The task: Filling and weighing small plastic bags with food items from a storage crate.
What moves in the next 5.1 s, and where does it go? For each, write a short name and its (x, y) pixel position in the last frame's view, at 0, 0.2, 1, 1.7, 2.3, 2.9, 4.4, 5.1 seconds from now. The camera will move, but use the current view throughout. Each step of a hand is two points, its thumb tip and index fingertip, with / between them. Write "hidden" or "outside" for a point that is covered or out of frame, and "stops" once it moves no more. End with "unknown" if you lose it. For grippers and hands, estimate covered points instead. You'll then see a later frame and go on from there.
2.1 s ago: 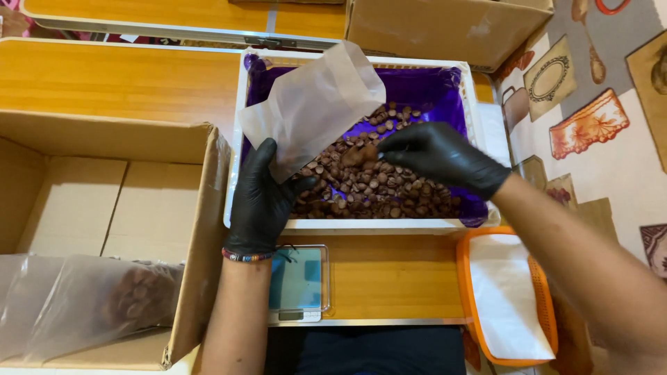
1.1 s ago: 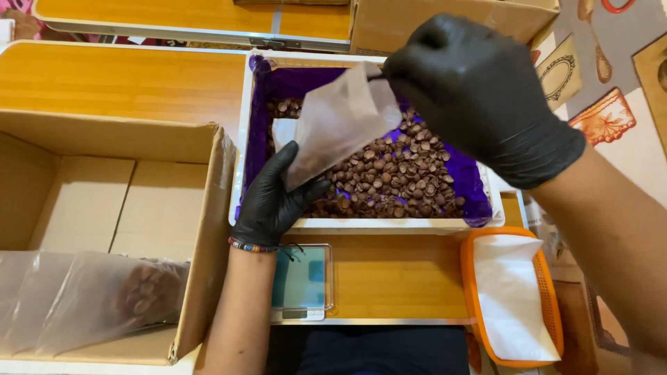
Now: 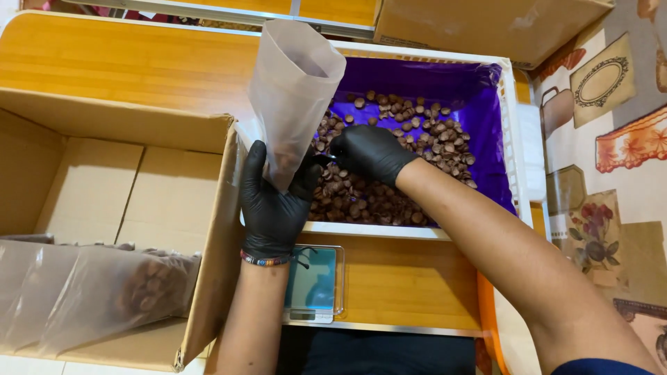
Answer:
translucent plastic pouch: (292, 99) (291, 100) (291, 102) (323, 107) (357, 122) (357, 133) (329, 107) (328, 109)
black spoon: (327, 158) (336, 149) (322, 178) (364, 167) (487, 72) hidden (373, 191) (344, 185)
left hand: (256, 144)/(277, 135) (259, 143)/(280, 133) (255, 146)/(277, 135) (281, 151)/(298, 143) (324, 160)/(331, 145) (302, 140)/(333, 134) (293, 154)/(301, 124) (294, 152)/(301, 125)
right hand: (336, 159)/(334, 157) (347, 143)/(348, 139) (333, 195)/(323, 194) (370, 168)/(360, 162) (503, 75)/(499, 60) (421, 97)/(412, 88) (382, 189)/(370, 183) (346, 198)/(336, 183)

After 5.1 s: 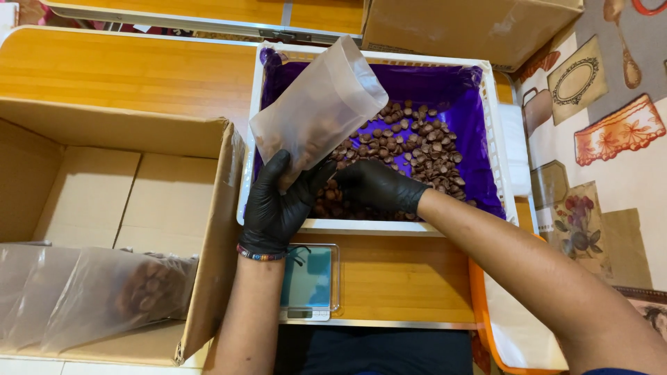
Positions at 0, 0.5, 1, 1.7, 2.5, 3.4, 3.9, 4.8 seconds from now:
translucent plastic pouch: (317, 109) (323, 111) (333, 117) (332, 116) (327, 121) (296, 109) (299, 111) (301, 114)
black spoon: (336, 184) (379, 155) (468, 78) (378, 70) (383, 93) (321, 172) hidden hidden
left hand: (285, 150)/(292, 126) (292, 153)/(294, 128) (303, 156)/(300, 137) (287, 144)/(309, 134) (292, 158)/(294, 129) (254, 148)/(269, 136) (255, 148)/(270, 134) (259, 146)/(274, 130)
right hand: (338, 197)/(328, 183) (386, 163)/(374, 150) (481, 82)/(472, 65) (392, 53)/(403, 60) (411, 97)/(400, 77) (329, 174)/(320, 171) (311, 189)/(312, 182) (303, 193)/(295, 186)

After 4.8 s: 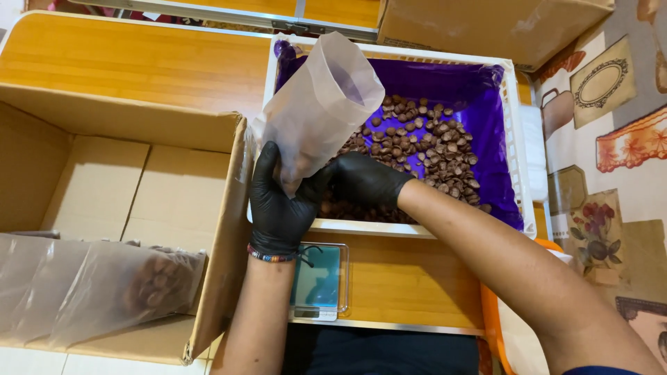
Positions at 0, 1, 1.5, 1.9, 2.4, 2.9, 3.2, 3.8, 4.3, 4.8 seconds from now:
translucent plastic pouch: (318, 109) (342, 119) (347, 125) (340, 123) (335, 121) (327, 116) (330, 114) (347, 125) stops
black spoon: hidden (482, 78) (411, 81) (462, 139) (411, 156) (368, 171) (345, 179) (460, 137) (502, 80) hidden
left hand: (274, 142)/(289, 125) (303, 150)/(303, 125) (308, 153)/(312, 129) (300, 152)/(305, 141) (291, 149)/(298, 139) (280, 144)/(294, 135) (278, 145)/(290, 133) (304, 141)/(314, 132) (309, 151)/(314, 126) (310, 148)/(322, 128)
right hand: (315, 190)/(306, 183) (494, 89)/(489, 74) (427, 73)/(422, 63) (485, 146)/(476, 130) (391, 211)/(395, 211) (330, 199)/(337, 195) (342, 189)/(342, 184) (454, 142)/(448, 134) (506, 90)/(501, 73) (426, 75)/(433, 97)

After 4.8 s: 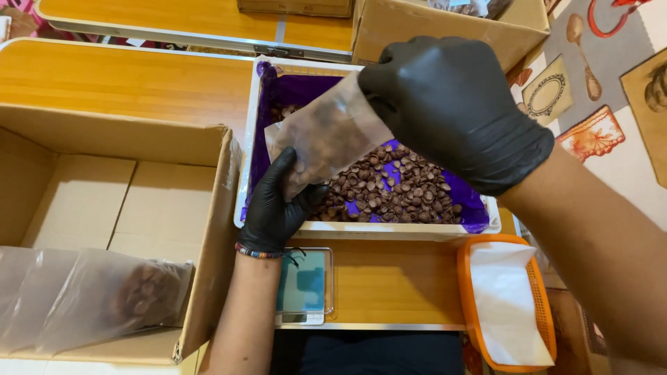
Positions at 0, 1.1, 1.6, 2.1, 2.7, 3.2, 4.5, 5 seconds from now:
translucent plastic pouch: (325, 133) (306, 124) (286, 118) (294, 124) (306, 125) (323, 129) (303, 123) (297, 123)
black spoon: hidden (436, 45) (351, 174) (353, 167) (357, 156) (437, 69) (365, 153) hidden
left hand: (294, 155)/(304, 138) (280, 160)/(284, 139) (252, 145)/(264, 138) (254, 142)/(270, 133) (267, 142)/(279, 130) (288, 146)/(299, 127) (257, 140)/(269, 128) (241, 143)/(257, 135)
right hand: (388, 85)/(395, 103) (452, 55)/(456, 32) (359, 175)/(353, 173) (316, 200)/(303, 195) (365, 165)/(355, 151) (454, 72)/(450, 60) (377, 156)/(370, 147) (312, 175)/(311, 171)

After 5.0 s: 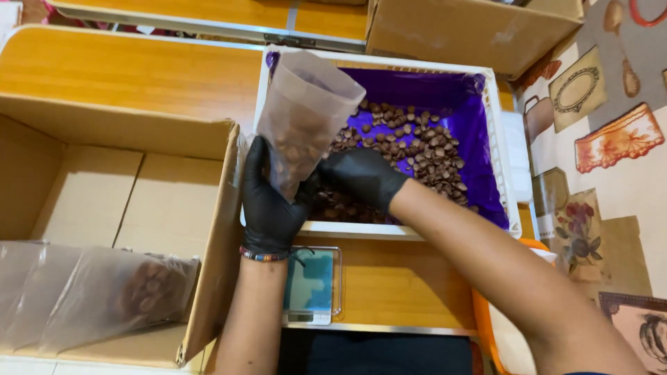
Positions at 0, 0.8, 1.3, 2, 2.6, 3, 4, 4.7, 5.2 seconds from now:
translucent plastic pouch: (304, 121) (287, 140) (283, 139) (278, 137) (280, 129) (296, 130) (330, 135) (320, 130) (306, 129)
black spoon: hidden hidden (331, 101) (338, 146) hidden hidden (434, 92) (365, 78) (392, 176)
left hand: (245, 141)/(263, 132) (237, 155)/(261, 144) (239, 146)/(264, 137) (238, 156)/(261, 142) (241, 151)/(262, 142) (253, 154)/(269, 143) (295, 150)/(302, 134) (281, 148)/(296, 131) (253, 143)/(275, 140)
right hand: (320, 173)/(318, 169) (331, 122)/(331, 121) (336, 106)/(337, 105) (339, 152)/(336, 146) (329, 178)/(321, 172) (336, 186)/(321, 181) (471, 84)/(444, 80) (379, 69)/(388, 62) (414, 176)/(400, 173)

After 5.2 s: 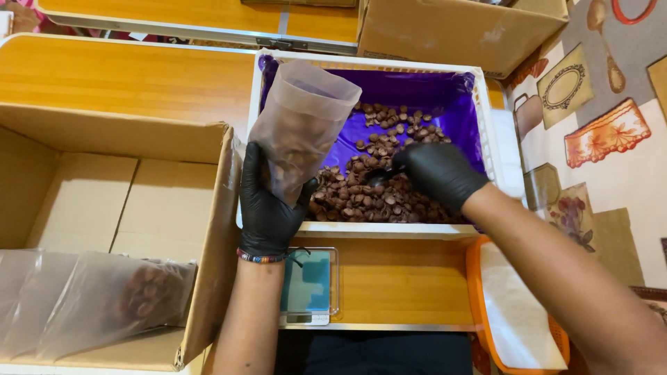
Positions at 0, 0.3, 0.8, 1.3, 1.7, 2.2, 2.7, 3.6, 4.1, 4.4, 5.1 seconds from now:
translucent plastic pouch: (301, 128) (304, 130) (306, 131) (323, 134) (329, 133) (313, 124) (347, 166) (374, 299) (351, 290) (361, 315) (390, 301)
black spoon: (388, 174) (375, 178) (353, 185) (442, 86) (383, 87) (417, 106) (410, 218) stops
left hand: (250, 143)/(271, 140) (253, 149)/(270, 144) (252, 144)/(272, 139) (280, 140)/(301, 124) (289, 140)/(301, 127) (287, 157)/(276, 130) (304, 166)/(326, 168) (319, 274)/(357, 253) (297, 270)/(333, 251) (312, 282)/(343, 265) (333, 279)/(363, 263)
right hand: (409, 173)/(395, 171) (357, 195)/(348, 195) (362, 184)/(349, 180) (471, 92)/(451, 76) (390, 87)/(381, 76) (442, 113)/(429, 104) (442, 208)/(444, 175) (428, 360)/(417, 328) (394, 338)/(400, 320) outside/(360, 319) (453, 368)/(439, 334)

